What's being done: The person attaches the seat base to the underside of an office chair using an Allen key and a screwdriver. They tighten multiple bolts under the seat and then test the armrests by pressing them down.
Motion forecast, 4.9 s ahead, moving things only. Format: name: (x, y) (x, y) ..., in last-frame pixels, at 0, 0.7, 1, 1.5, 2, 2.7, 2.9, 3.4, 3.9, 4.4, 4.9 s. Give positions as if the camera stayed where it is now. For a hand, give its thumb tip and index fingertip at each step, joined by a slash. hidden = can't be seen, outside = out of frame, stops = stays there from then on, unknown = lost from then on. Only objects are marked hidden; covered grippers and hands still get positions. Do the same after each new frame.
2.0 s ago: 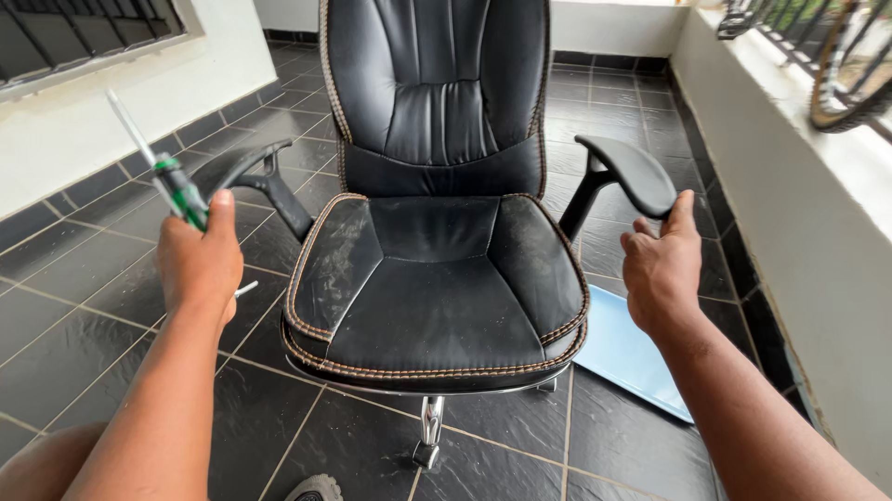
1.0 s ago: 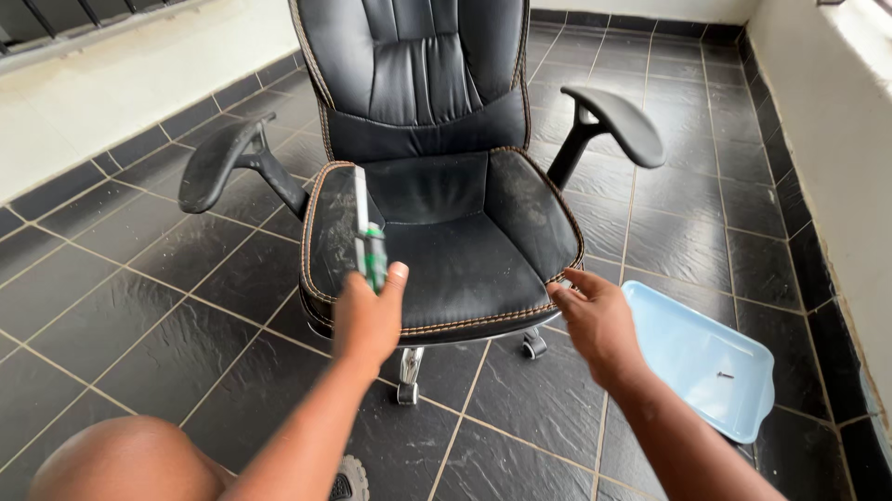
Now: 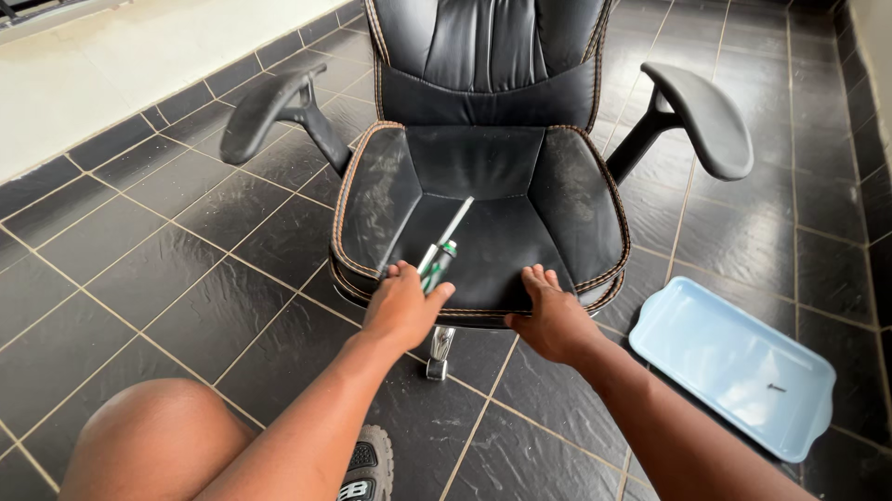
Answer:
black leather office chair: (477, 156) (446, 160) (434, 159) (445, 154) (431, 145) (445, 150) (454, 152) (474, 150) (489, 148) (506, 127) outside
green and black screwdriver: (439, 266) (460, 264) (512, 286) (389, 214) (434, 194) (448, 229) (461, 229) (477, 242) (467, 230) (444, 232) (388, 253)
silver Allen keys: (431, 255) (483, 217) (528, 258) (408, 152) (423, 282) (420, 305) (446, 321) (466, 325) (476, 316) (483, 310) (451, 302)
left hand: (449, 285)/(401, 263) (477, 290)/(450, 296) (521, 332)/(494, 336) (406, 245)/(409, 249) (458, 223)/(454, 244) (485, 259)/(470, 274) (492, 269)/(492, 275) (509, 281)/(510, 285) (506, 264)/(515, 263) (490, 242)/(485, 249) (432, 235)/(437, 247)
right hand: (508, 320)/(532, 266) (507, 256)/(500, 262) (552, 217)/(492, 241) (626, 206)/(620, 206) (575, 234)/(562, 225) (525, 257)/(516, 270) (567, 249)/(552, 267) (637, 233)/(693, 171) (598, 277)/(647, 193) (526, 312)/(530, 235) (538, 294)/(552, 241)

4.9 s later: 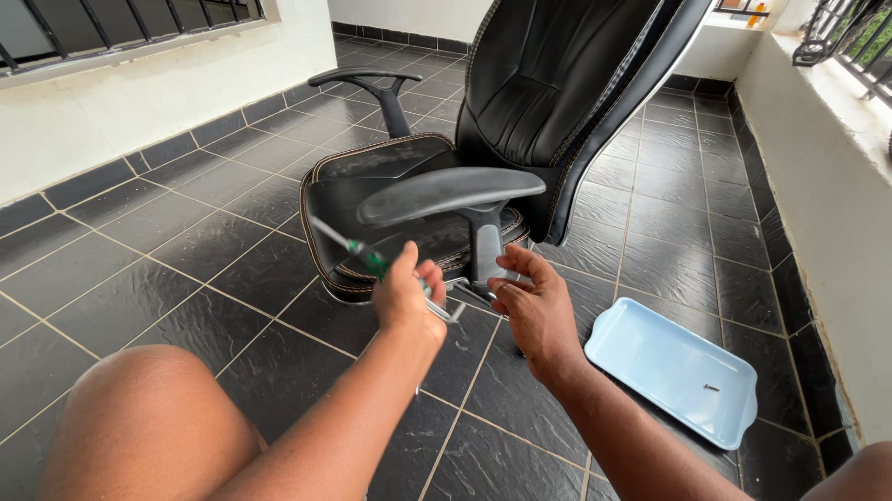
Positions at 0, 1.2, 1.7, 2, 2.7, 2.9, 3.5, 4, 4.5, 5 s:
green and black screwdriver: (376, 263) (618, 247) outside outside outside outside outside outside outside outside
silver Allen keys: (429, 303) (617, 230) outside outside outside outside outside outside outside outside
left hand: (413, 247)/(417, 258) (596, 251)/(603, 275) outside outside outside outside outside outside outside outside
right hand: (499, 287)/(509, 248) (608, 242)/(601, 245) outside outside outside outside outside outside outside outside

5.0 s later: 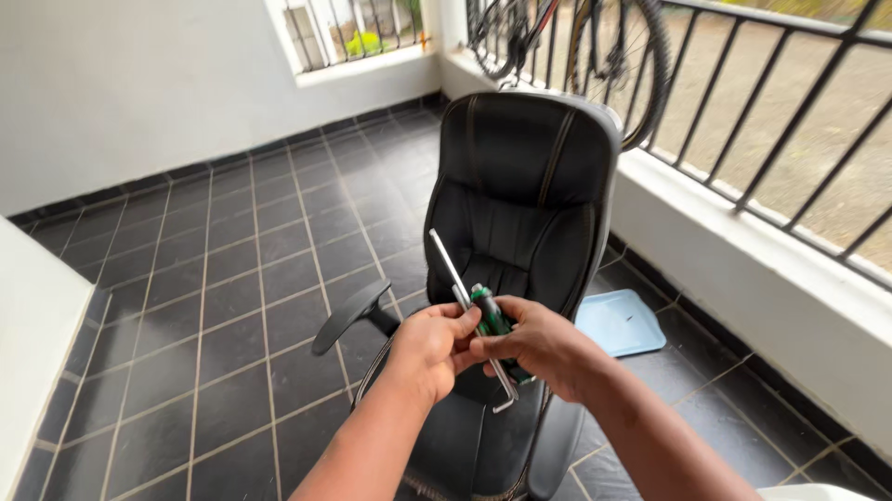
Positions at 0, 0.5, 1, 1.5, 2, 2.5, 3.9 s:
green and black screwdriver: (495, 320) (535, 300) (539, 297) (526, 318) (579, 324) (625, 402) (633, 452)
silver Allen keys: (474, 320) (515, 308) (501, 310) (479, 311) (423, 351) (383, 399) (388, 488)
left hand: (474, 311)/(476, 311) (497, 293)/(502, 295) (451, 289)/(470, 288) (472, 288)/(486, 287) (438, 319)/(455, 331) (402, 392)/(415, 364) (411, 476)/(426, 433)
right hand: (468, 342)/(466, 322) (508, 320)/(511, 316) (508, 299)/(512, 295) (496, 324)/(506, 325) (542, 323)/(550, 323) (590, 402)/(591, 389) (596, 458)/(593, 437)

